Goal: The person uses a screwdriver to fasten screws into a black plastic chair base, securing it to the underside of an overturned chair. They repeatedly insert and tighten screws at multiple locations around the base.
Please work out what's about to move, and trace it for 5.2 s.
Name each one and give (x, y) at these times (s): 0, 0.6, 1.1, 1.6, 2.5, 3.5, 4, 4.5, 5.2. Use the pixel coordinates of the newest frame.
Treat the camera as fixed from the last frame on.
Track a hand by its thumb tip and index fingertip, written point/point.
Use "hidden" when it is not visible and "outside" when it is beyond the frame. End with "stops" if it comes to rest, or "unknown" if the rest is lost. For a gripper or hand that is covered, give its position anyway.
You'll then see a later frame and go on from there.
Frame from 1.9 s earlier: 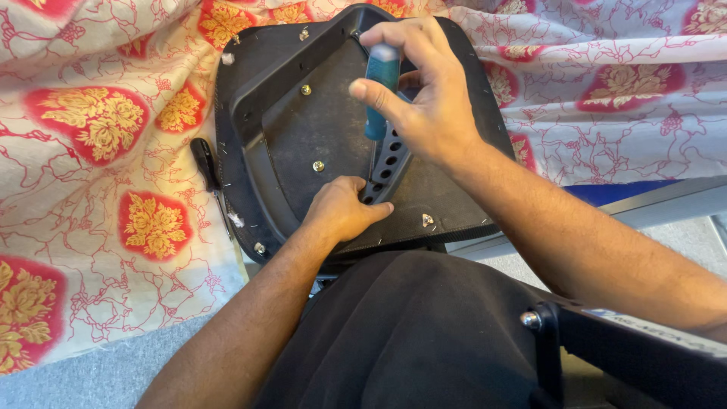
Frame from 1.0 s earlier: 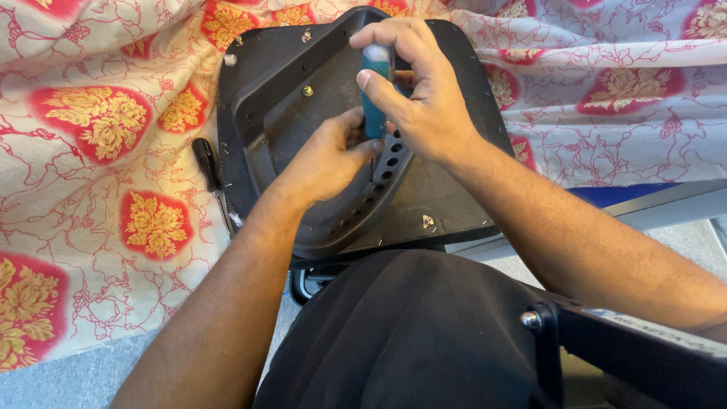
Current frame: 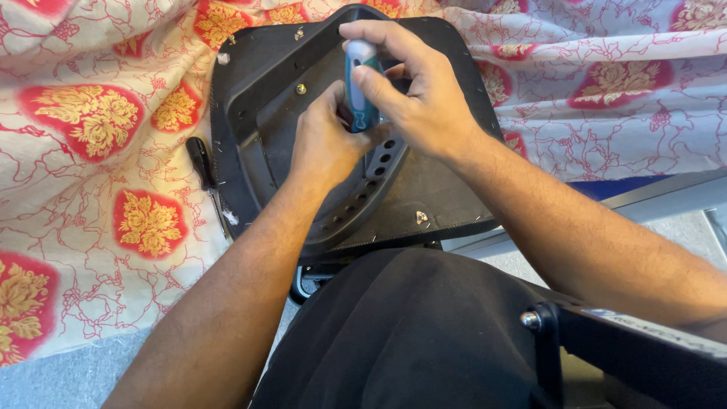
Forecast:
teal and white screwdriver: (361, 100) (365, 102) (364, 104) (370, 108) (374, 98) (365, 105) (374, 96) stops
left hand: (386, 131)/(363, 116) (379, 136)/(382, 110) (378, 137)/(362, 117) (390, 138)/(369, 123) (379, 120)/(376, 104) (381, 127)/(367, 112) (380, 125)/(370, 110) (384, 128)/(371, 104) (389, 127)/(376, 123)
right hand: (359, 78)/(350, 31) (355, 84)/(346, 36) (364, 81)/(353, 41) (357, 84)/(355, 45) (367, 74)/(363, 35) (358, 92)/(352, 42) (381, 76)/(365, 35) (366, 78)/(358, 32) (357, 97)/(360, 39)

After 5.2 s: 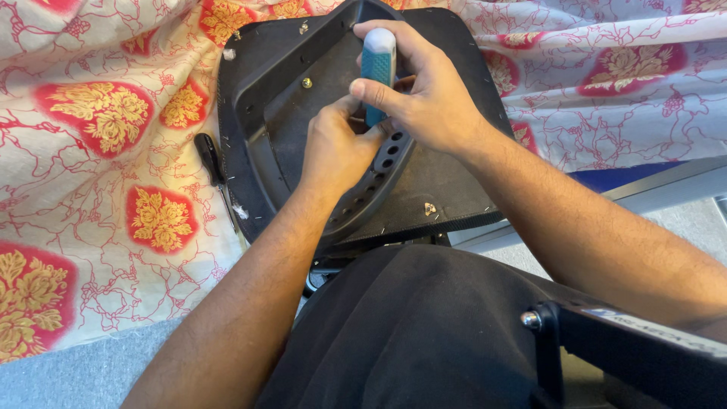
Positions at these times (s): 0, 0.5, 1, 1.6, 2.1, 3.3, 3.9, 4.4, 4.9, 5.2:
teal and white screwdriver: (376, 91) (378, 85) (380, 85) (377, 89) (383, 89) (543, 172) (530, 164) (488, 156) (473, 163) (470, 167)
black plastic armrest with holes: (324, 122) (324, 122) (324, 122) (322, 123) (321, 125) (328, 118) (312, 124) (312, 134) (329, 156) (320, 158)
left hand: (391, 123)/(378, 119) (376, 117)/(374, 103) (393, 117)/(370, 106) (389, 198)/(367, 187) (392, 192)/(361, 184) (461, 121)/(464, 113) (417, 143)/(399, 105) (383, 197)/(358, 177) (361, 241)/(347, 201) (351, 244)/(336, 202)
right hand: (358, 92)/(361, 33) (362, 89)/(377, 12) (369, 88)/(379, 13) (369, 84)/(378, 16) (379, 81)/(384, 16) (529, 136)/(535, 103) (520, 125)/(525, 98) (493, 102)/(480, 89) (483, 115)/(464, 104) (482, 124)/(464, 109)

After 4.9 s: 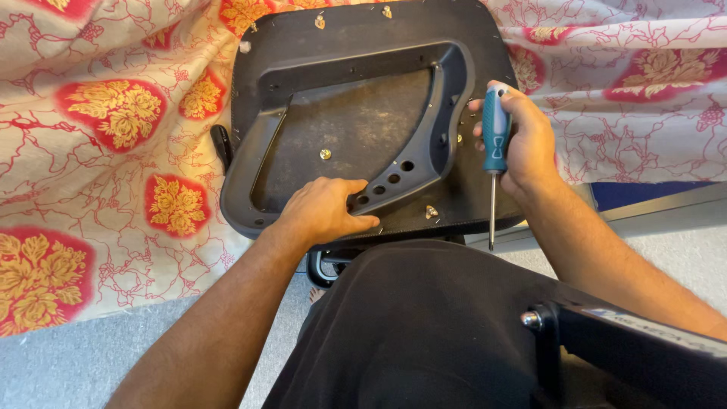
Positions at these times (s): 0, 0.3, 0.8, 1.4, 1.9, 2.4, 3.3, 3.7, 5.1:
teal and white screwdriver: (495, 150) (492, 154) (469, 86) (400, 97) (397, 100) (401, 98) (399, 99) (398, 99) (407, 93)
black plastic armrest with holes: (346, 136) (337, 139) (338, 137) (330, 143) (331, 143) (331, 141) (335, 141) stops
small metal screw: (396, 161) (396, 161) (396, 161) (368, 164) (367, 162) (368, 162) (373, 160) stops
left hand: (373, 225)/(362, 183) (363, 226)/(351, 184) (386, 206)/(365, 172) (384, 175)/(383, 167) (386, 173)/(386, 169) (386, 172)/(384, 166) (388, 172)/(389, 171) stops
right hand: (510, 99)/(491, 87) (508, 109)/(490, 93) (493, 42)/(513, 3) (393, 85)/(414, 25) (380, 95)/(410, 38) (390, 92)/(419, 36) (393, 80)/(403, 38) (387, 75)/(396, 37) (408, 64)/(400, 31)

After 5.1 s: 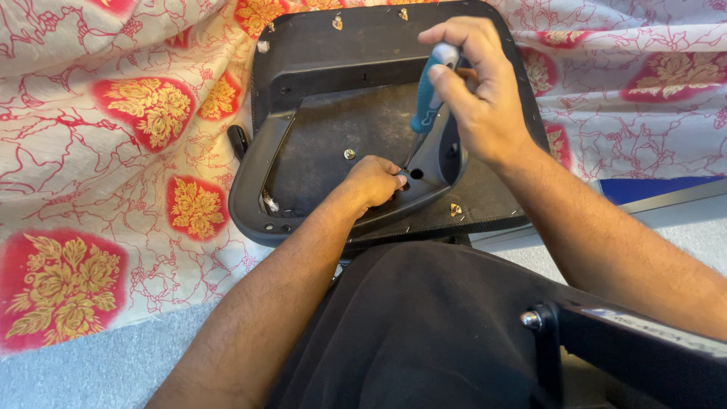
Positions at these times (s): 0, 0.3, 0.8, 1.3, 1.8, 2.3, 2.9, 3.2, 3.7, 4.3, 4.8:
teal and white screwdriver: (429, 102) (433, 102) (427, 102) (432, 95) (437, 97) (433, 95) (438, 97) (474, 72) (541, 154) (537, 188) (540, 182)
small metal screw: (404, 169) (404, 169) (405, 169) (406, 168) (407, 168) (407, 167) (407, 167) (410, 166) hidden hidden (498, 130)
left hand: (405, 178)/(404, 181) (405, 179)/(404, 181) (404, 178)/(404, 180) (407, 178)/(405, 180) (408, 178)/(407, 180) (407, 177)/(406, 180) (407, 177)/(407, 177) (412, 175)/(406, 163) (406, 165)/(400, 166) (460, 130)/(450, 133) (491, 122)/(476, 130)
right hand: (431, 73)/(424, 42) (445, 69)/(434, 37) (420, 86)/(430, 41) (442, 69)/(443, 25) (431, 79)/(443, 40) (430, 69)/(441, 26) (430, 84)/(444, 36) (493, 43)/(510, 6) (554, 95)/(553, 79) (487, 141)/(487, 135) (496, 134)/(495, 135)

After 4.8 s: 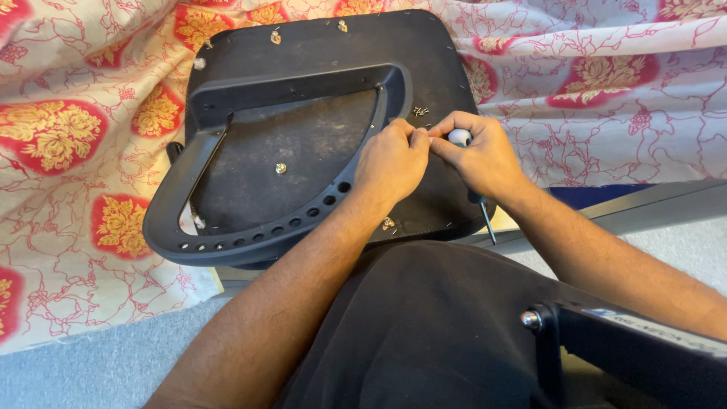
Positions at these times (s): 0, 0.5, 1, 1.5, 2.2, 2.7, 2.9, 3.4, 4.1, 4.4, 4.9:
teal and white screwdriver: (474, 184) (482, 137) (493, 125) (468, 148) (465, 198) (453, 219) (451, 197) (374, 150) (369, 150) (364, 144) (373, 138)
black plastic armrest with holes: (282, 160) (282, 162) (281, 167) (282, 162) (260, 149) (258, 138) (261, 137) (258, 145) (260, 142) stops
small metal screw: (371, 126) (371, 126) (371, 126) (371, 126) (371, 126) (371, 126) (371, 126) (329, 198) (328, 196) (330, 193) (337, 192)
left hand: (423, 129)/(413, 137) (355, 170)/(335, 167) (360, 210)/(326, 185) (361, 240)/(334, 190) (279, 247)/(299, 195) (247, 228)/(281, 180) (283, 203)/(283, 169) (373, 219)/(350, 187) (371, 235)/(348, 187) (373, 232)/(349, 183) (374, 230)/(352, 182)
right hand: (430, 140)/(430, 141) (439, 123)/(447, 118) (466, 57)/(478, 64) (451, 77)/(460, 87) (418, 156)/(416, 147) (392, 195)/(391, 188) (394, 157)/(393, 154) (385, 77)/(390, 116) (379, 88)/(375, 115) (372, 115)/(373, 101) (374, 132)/(381, 87)

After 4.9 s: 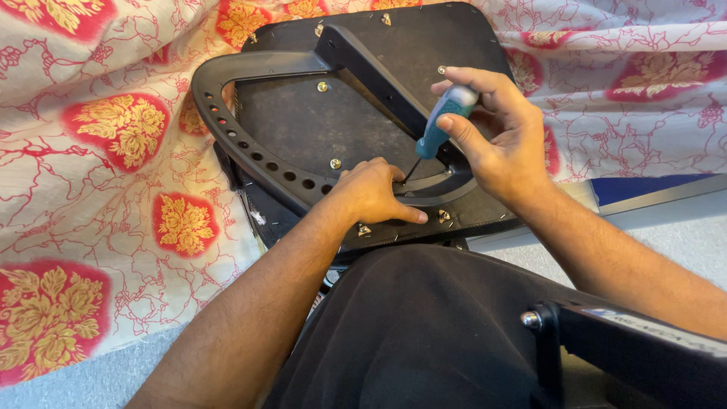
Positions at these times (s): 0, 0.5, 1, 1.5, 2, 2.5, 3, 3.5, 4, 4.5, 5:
right hand: (441, 124)/(450, 78) (440, 117)/(446, 76) (449, 116)/(455, 80) (430, 117)/(444, 73) (437, 108)/(453, 63) (441, 111)/(446, 71) (440, 110)/(449, 70) (437, 106)/(447, 66) (424, 115)/(436, 85) (427, 110)/(437, 75) (433, 113)/(436, 78)

